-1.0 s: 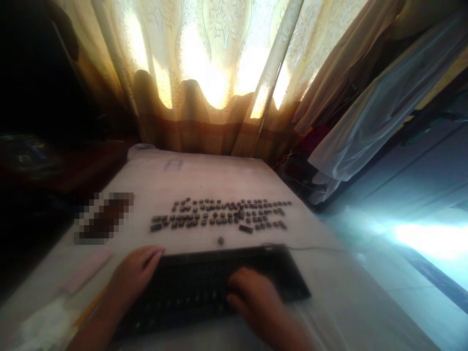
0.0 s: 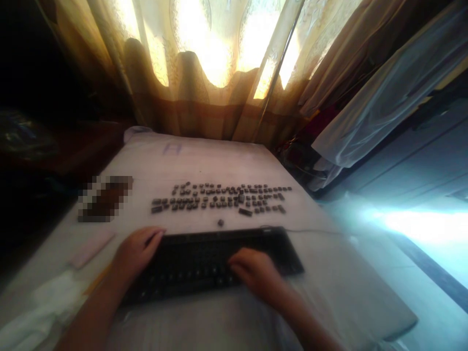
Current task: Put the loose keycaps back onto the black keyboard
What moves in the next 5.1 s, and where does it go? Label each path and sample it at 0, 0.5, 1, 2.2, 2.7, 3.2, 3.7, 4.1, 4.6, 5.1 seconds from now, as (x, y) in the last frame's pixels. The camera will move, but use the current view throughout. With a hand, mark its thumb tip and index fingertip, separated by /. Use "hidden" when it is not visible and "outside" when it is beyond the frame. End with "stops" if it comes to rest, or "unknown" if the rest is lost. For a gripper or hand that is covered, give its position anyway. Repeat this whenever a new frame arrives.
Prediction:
small black keycap: hidden hidden hidden (229, 261) (233, 274) (233, 278) (230, 278) (230, 278) (229, 279) (227, 281)
left hand: (160, 234)/(163, 233) (161, 234)/(163, 233) (161, 233)/(164, 233) (231, 269)/(229, 259) (231, 279)/(235, 270) (225, 270)/(226, 260) (219, 278)/(227, 271) (218, 280)/(229, 269) (229, 279)/(232, 269) (223, 288)/(223, 274)
right hand: (234, 266)/(226, 267) (233, 267)/(225, 268) (234, 266)/(228, 267) (229, 258)/(230, 264) (239, 274)/(228, 259) (240, 274)/(231, 267) (235, 273)/(229, 265) (236, 269)/(229, 264) (230, 281)/(228, 280) (233, 282)/(227, 281)

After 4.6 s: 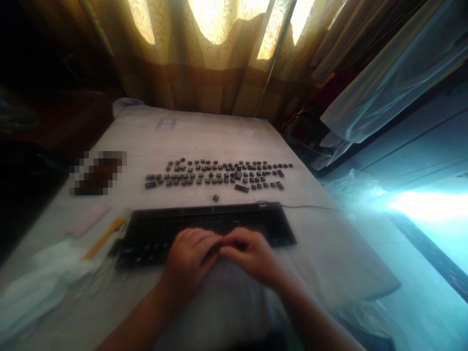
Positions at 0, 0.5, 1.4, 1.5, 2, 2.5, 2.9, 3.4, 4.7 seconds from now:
left hand: (219, 248)/(222, 240) (212, 256)/(213, 244) (221, 264)/(214, 250) (221, 263)/(214, 251) (221, 260)/(215, 251) (220, 258)/(214, 252) (221, 259)/(217, 249) (223, 258)/(220, 247) (214, 261)/(219, 248)
right hand: (220, 250)/(219, 249) (222, 251)/(216, 250) (227, 260)/(221, 253) (227, 260)/(221, 253) (227, 259)/(222, 253) (227, 255)/(219, 252) (227, 255)/(220, 252) (231, 253)/(224, 251) (227, 242)/(222, 236)

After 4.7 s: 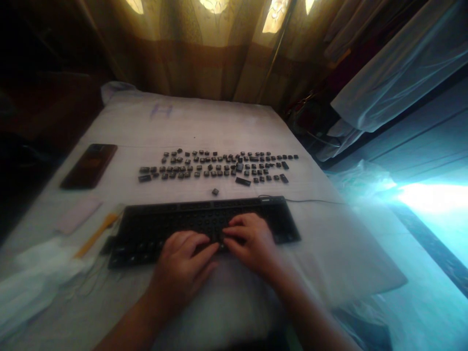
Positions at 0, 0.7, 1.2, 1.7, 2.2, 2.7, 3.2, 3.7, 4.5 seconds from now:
left hand: (212, 260)/(218, 246) (219, 262)/(222, 241) (223, 261)/(224, 240) (221, 258)/(224, 240) (220, 259)/(224, 241) (219, 257)/(224, 241) (217, 255)/(222, 239) (214, 256)/(223, 240) (204, 256)/(213, 244)
right hand: (226, 239)/(221, 233) (226, 238)/(221, 234) (226, 238)/(221, 234) (230, 247)/(224, 232) (230, 249)/(222, 235) (228, 246)/(222, 236) (228, 247)/(222, 235) (223, 238)/(220, 234) (225, 238)/(222, 234)

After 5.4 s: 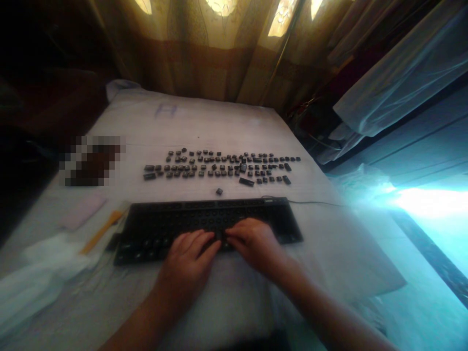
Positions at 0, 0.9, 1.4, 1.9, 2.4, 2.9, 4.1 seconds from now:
left hand: (207, 255)/(218, 244) (207, 254)/(218, 242) (211, 254)/(219, 239) (210, 251)/(216, 237) (206, 250)/(215, 237) (207, 251)/(220, 240) (113, 238)/(107, 241)
right hand: (229, 239)/(222, 235) (251, 221)/(244, 221) (229, 245)/(223, 238) (229, 236)/(225, 235) (228, 235)/(223, 234) (248, 219)/(243, 221) (265, 235)/(257, 237)

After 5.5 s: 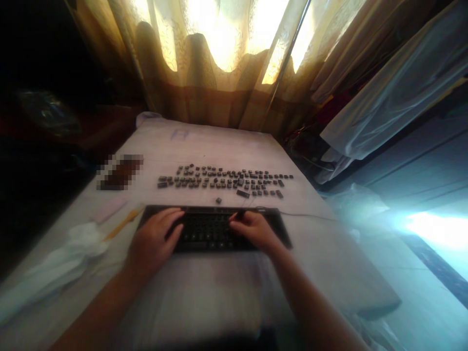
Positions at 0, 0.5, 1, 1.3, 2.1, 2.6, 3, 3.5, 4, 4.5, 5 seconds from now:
small black keycap: hidden hidden hidden hidden hidden hidden hidden hidden hidden (222, 245) (208, 240)
black-handled wire keycap puller: (242, 212) hidden hidden hidden (237, 219) (233, 225) (234, 224) (232, 226) (250, 216) (243, 230) (245, 220)
left hand: (180, 225)/(184, 214) (181, 237)/(183, 225) (183, 238)/(187, 228) (183, 239)/(187, 231) (184, 238)/(187, 229) (184, 239)/(188, 229) (184, 239)/(188, 229) (184, 239)/(188, 230) (186, 240)/(189, 230) (217, 248)/(218, 242) (203, 247)/(204, 239)
right hand: (229, 224)/(229, 222) (223, 237)/(220, 236) (223, 237)/(220, 238) (221, 236)/(221, 237) (227, 226)/(226, 229) (222, 227)/(223, 231) (217, 231)/(224, 232) (218, 228)/(225, 236) (233, 211)/(232, 229) (222, 229)/(225, 243) (241, 227)/(248, 235)

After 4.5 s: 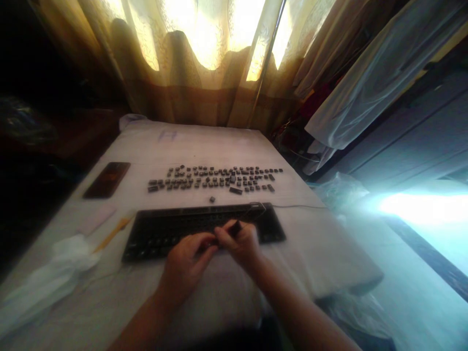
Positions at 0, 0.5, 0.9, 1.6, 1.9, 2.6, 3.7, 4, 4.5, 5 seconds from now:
small black keycap: (218, 244) (204, 240) (200, 241) (204, 241) (211, 242) (218, 245) stops
black-handled wire keycap puller: (237, 226) (238, 216) (294, 206) (295, 215) stops
left hand: (213, 246)/(214, 241) (199, 248)/(200, 239) (194, 247)/(193, 239) (199, 241)/(203, 242) (214, 237)/(211, 244) (221, 241)/(215, 251) (219, 244)/(215, 242) (217, 249)/(217, 244) stops
right hand: (216, 228)/(220, 241) (236, 224)/(243, 231) (288, 210)/(292, 212) (243, 225)/(237, 223) (215, 243)/(210, 244) (222, 245)/(215, 244) (219, 243)/(216, 241) stops

